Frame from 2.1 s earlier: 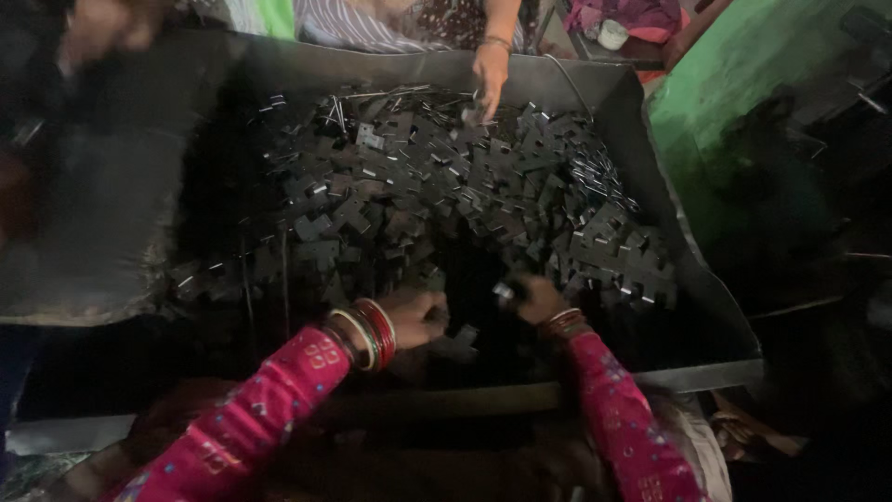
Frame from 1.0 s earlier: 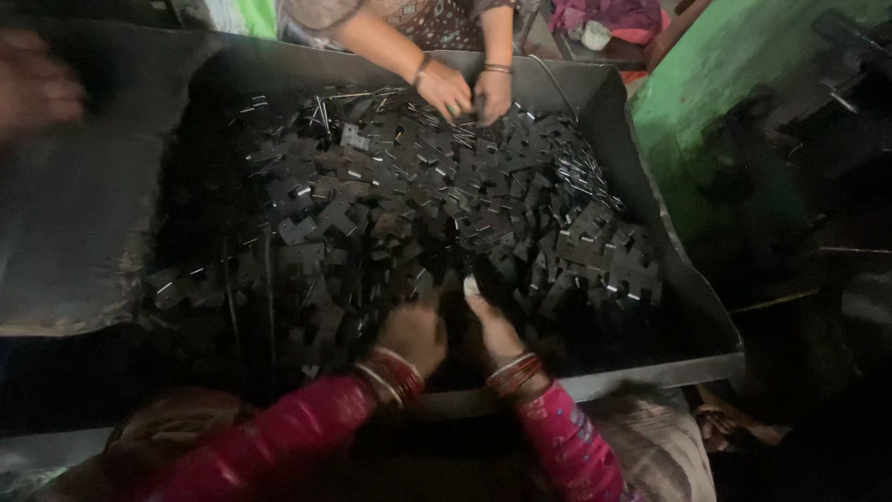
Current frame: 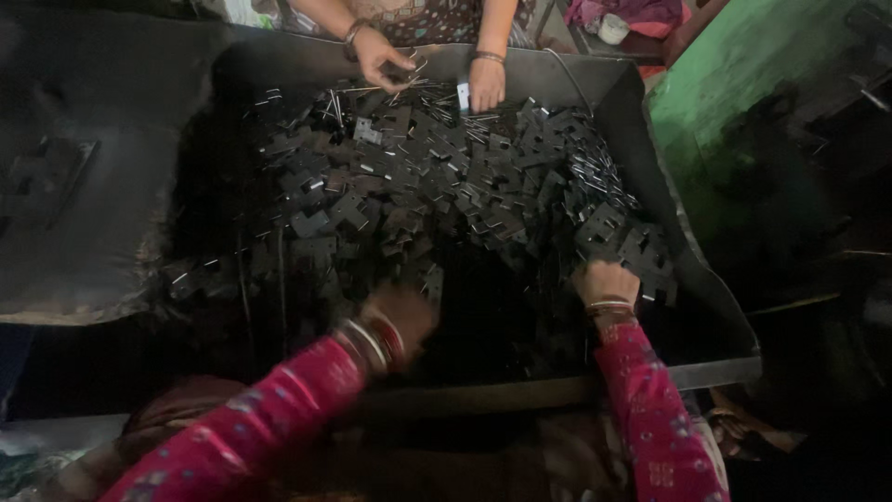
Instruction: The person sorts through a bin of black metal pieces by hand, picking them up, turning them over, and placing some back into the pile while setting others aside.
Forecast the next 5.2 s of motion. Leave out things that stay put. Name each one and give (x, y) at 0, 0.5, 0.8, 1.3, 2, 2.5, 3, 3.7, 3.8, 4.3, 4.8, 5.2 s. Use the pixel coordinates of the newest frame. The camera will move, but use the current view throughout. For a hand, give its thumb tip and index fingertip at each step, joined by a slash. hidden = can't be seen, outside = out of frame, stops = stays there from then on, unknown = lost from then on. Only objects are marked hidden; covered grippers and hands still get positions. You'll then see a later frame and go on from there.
black notched hinge plate: (599, 265) (631, 248) (487, 312) (518, 298) (472, 289) (63, 116) (113, 167) (113, 167) (113, 167) hidden hidden hidden
black notched hinge plate: hidden (431, 320) (400, 263) (385, 226) (451, 274) (49, 118) (96, 167) (96, 167) (96, 167) hidden hidden hidden
black notched hinge plate: hidden hidden hidden hidden hidden (564, 290) (547, 264) (528, 289) (525, 292) (512, 311) hidden hidden
black notched hinge plate: hidden hidden hidden hidden hidden hidden hidden (403, 255) (405, 245) (436, 262) (268, 156) hidden
left hand: (410, 346)/(404, 329) (426, 351)/(440, 313) (408, 289)/(403, 265) (380, 231)/(371, 235) (447, 297)/(444, 282) (105, 163)/(85, 176) (423, 303)/(415, 263) (424, 235)/(424, 223) (421, 241)/(418, 208) (447, 250)/(451, 236) (282, 189)/(277, 200) (100, 164)/(87, 170)
right hand: (579, 273)/(594, 277) (643, 265)/(636, 236) (475, 319)/(467, 304) (503, 314)/(502, 304) (482, 270)/(446, 273) (551, 320)/(562, 296) (576, 281)/(569, 261) (452, 339)/(449, 332) (450, 335)/(444, 327) (522, 280)/(495, 281) (520, 305)/(540, 303) (539, 311)/(553, 292)

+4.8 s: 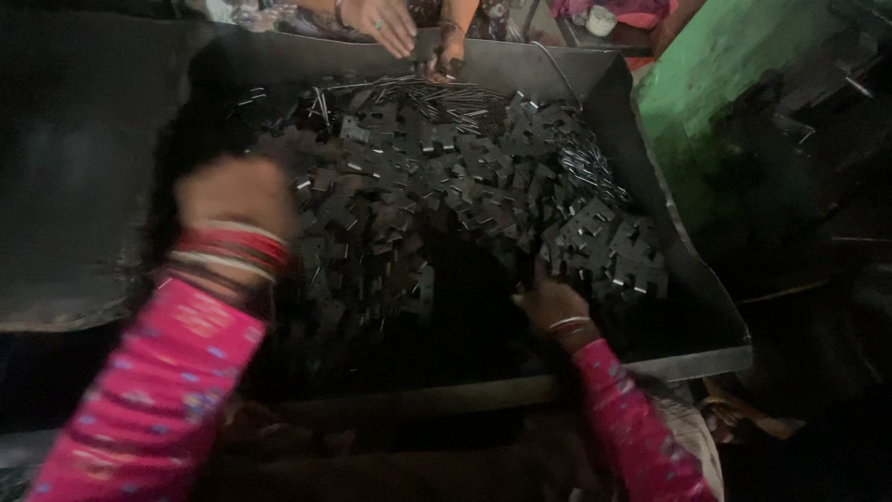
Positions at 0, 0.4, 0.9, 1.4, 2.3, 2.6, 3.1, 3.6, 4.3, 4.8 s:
black notched hinge plate: hidden (544, 272) (571, 246) (442, 325) (471, 297) (364, 211) (221, 186) (58, 156) hidden hidden
black notched hinge plate: hidden hidden hidden hidden hidden hidden (527, 271) (556, 240) (431, 331) (463, 303)
black notched hinge plate: hidden hidden hidden hidden hidden hidden hidden hidden (408, 222) (402, 240)
left hand: (266, 189)/(262, 201) (81, 168)/(69, 175) (390, 312)/(386, 316) (399, 317)/(393, 316) (484, 321)/(443, 276) (363, 241)/(361, 243) (102, 173)/(76, 163) (398, 307)/(392, 315) (408, 224)/(411, 196) (405, 220)/(407, 207)
right hand: (512, 299)/(533, 297) (532, 305)/(546, 285) (593, 288)/(588, 259) (436, 340)/(430, 321) (490, 286)/(477, 288) (474, 301)/(484, 287) (500, 312)/(509, 288) (596, 262)/(596, 248) (433, 341)/(425, 322) (451, 330)/(451, 313)

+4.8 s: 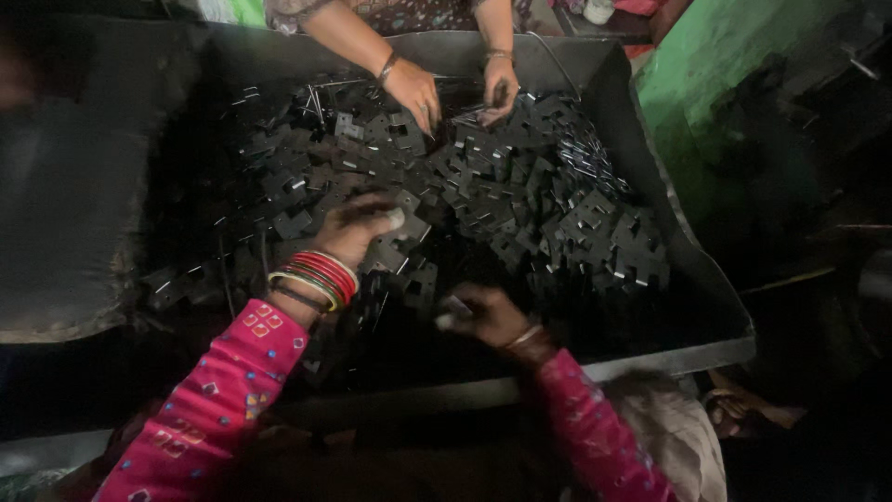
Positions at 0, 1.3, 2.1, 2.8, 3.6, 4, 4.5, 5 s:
black notched hinge plate: (460, 300) (211, 89) hidden hidden hidden hidden hidden hidden
black notched hinge plate: (396, 237) (200, 90) hidden hidden hidden hidden hidden hidden
black notched hinge plate: hidden hidden (408, 242) (438, 231) outside outside hidden hidden
black notched hinge plate: hidden (522, 264) (469, 315) (525, 307) outside (13, 195) hidden hidden
black notched hinge plate: hidden hidden hidden hidden hidden (560, 251) (520, 281) (481, 300)
left hand: (399, 217)/(401, 204) (242, 168)/(231, 168) (417, 250)/(408, 239) (431, 253)/(427, 220) (37, 200)/outside (361, 252)/(356, 261) (381, 312)/(381, 301) (404, 271)/(397, 236)
right hand: (448, 327)/(448, 309) (513, 291)/(525, 266) (455, 335)/(452, 313) (533, 272)/(509, 270) (515, 289)/(534, 273) (545, 259)/(547, 249) (503, 296)/(496, 290) (474, 317)/(472, 298)

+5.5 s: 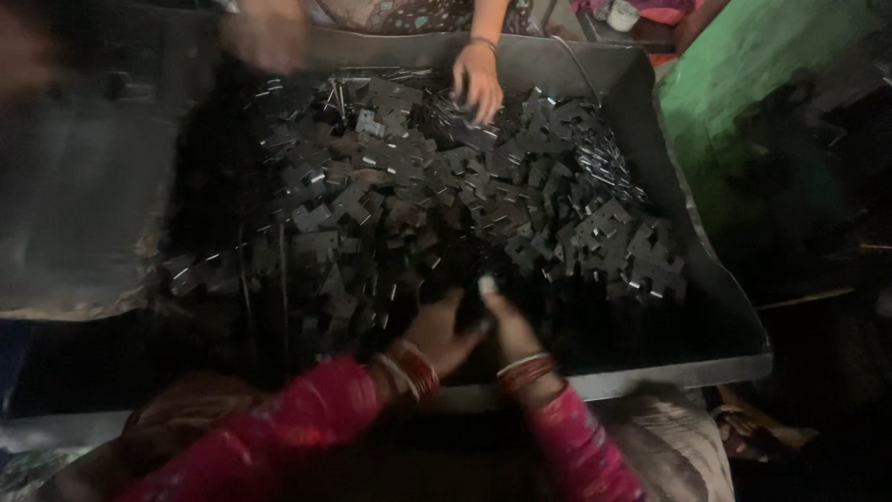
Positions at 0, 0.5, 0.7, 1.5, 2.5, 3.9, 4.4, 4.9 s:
black notched hinge plate: (472, 304) (174, 114) hidden hidden hidden hidden hidden hidden
black notched hinge plate: (454, 290) (160, 114) hidden hidden hidden hidden hidden hidden
black notched hinge plate: hidden hidden hidden (600, 272) (554, 293) (43, 164) hidden hidden
black notched hinge plate: hidden hidden hidden hidden (367, 206) (27, 164) hidden hidden
black notched hinge plate: hidden hidden hidden hidden hidden (429, 336) (449, 301) (412, 211)
black notched hinge plate: hidden hidden hidden hidden hidden hidden (591, 284) (537, 292)
left hand: (476, 310)/(461, 286) (208, 163)/(200, 168) (89, 164)/(75, 175) (391, 320)/(394, 312) (370, 184)/(378, 189) (428, 309)/(412, 308) (438, 308)/(431, 311) (366, 159)/(419, 209)
right hand: (492, 287)/(470, 289) (552, 262)/(577, 262) (555, 268)/(576, 258) (621, 273)/(604, 249) (562, 267)/(543, 262) (514, 288)/(533, 255) (602, 271)/(586, 247) (485, 338)/(478, 323)

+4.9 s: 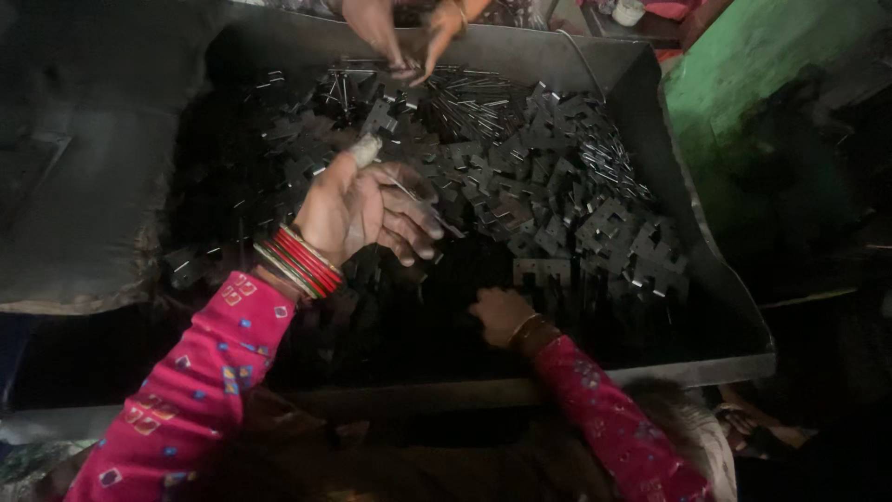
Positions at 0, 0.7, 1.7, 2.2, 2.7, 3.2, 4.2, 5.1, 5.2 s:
black notched hinge plate: (418, 202) (470, 296) (2, 170) (2, 170) (2, 170) (2, 170) hidden hidden hidden
black notched hinge plate: (542, 286) (491, 293) (26, 164) (26, 164) (26, 164) (26, 164) hidden hidden hidden
black notched hinge plate: hidden hidden (499, 274) (462, 289) (490, 282) (458, 291) (73, 110) hidden hidden
black notched hinge plate: hidden hidden hidden hidden (365, 235) (433, 282) (51, 113) hidden hidden
left hand: (369, 149)/(422, 201) (492, 309)/(471, 269) (337, 291)/(326, 280) (358, 337)/(349, 311) (357, 203)/(385, 216) (448, 310)/(436, 284) (145, 152)/(117, 144) (351, 292)/(344, 289) (363, 286)/(352, 281)
right hand: (486, 332)/(480, 317) (512, 278)/(492, 272) (525, 275)/(519, 256) (451, 306)/(451, 288) (470, 302)/(464, 289) (474, 277)/(454, 277) (534, 284)/(543, 260) (451, 327)/(452, 311) (446, 335)/(444, 321)

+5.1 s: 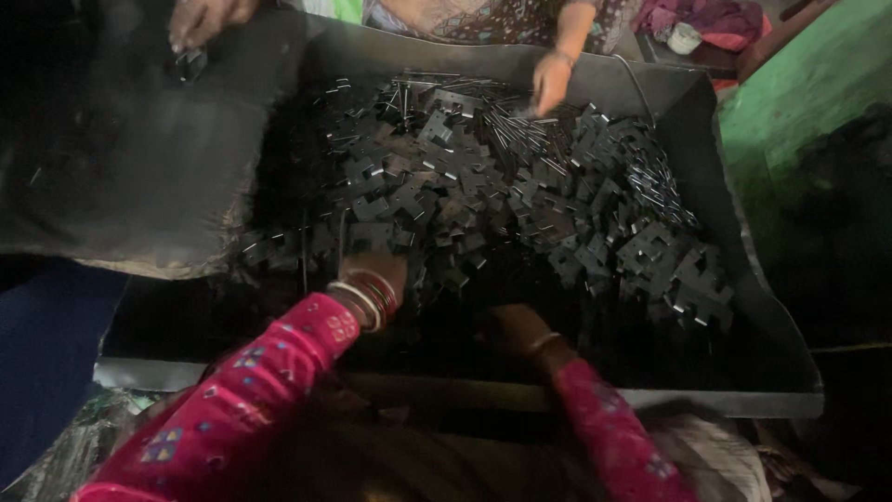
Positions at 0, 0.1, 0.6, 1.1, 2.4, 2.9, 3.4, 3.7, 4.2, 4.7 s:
black notched hinge plate: hidden (415, 269) (447, 240) (397, 204) hidden hidden hidden hidden hidden hidden
black notched hinge plate: hidden hidden hidden hidden (569, 275) (545, 295) (520, 316) (459, 272) (125, 141) (135, 156)
black notched hinge plate: hidden hidden hidden hidden hidden hidden (462, 264) (443, 264) (107, 143) (116, 158)
black notched hinge plate: hidden hidden hidden hidden hidden hidden hidden hidden (581, 231) (556, 248)
left hand: (394, 288)/(388, 285) (407, 284)/(397, 278) (443, 240)/(447, 231) (393, 235)/(391, 224) (409, 321)/(399, 321) (410, 284)/(400, 284) (472, 272)/(454, 256) (452, 293)/(450, 282) (169, 151)/(147, 125) (422, 319)/(412, 316)
right hand: (485, 333)/(487, 317) (479, 340)/(478, 327) (555, 284)/(534, 276) (523, 290)/(522, 275) (548, 292)/(535, 286) (480, 352)/(482, 339) (518, 292)/(496, 292) (499, 286)/(494, 277) (567, 230)/(585, 226) (588, 241)/(589, 237)

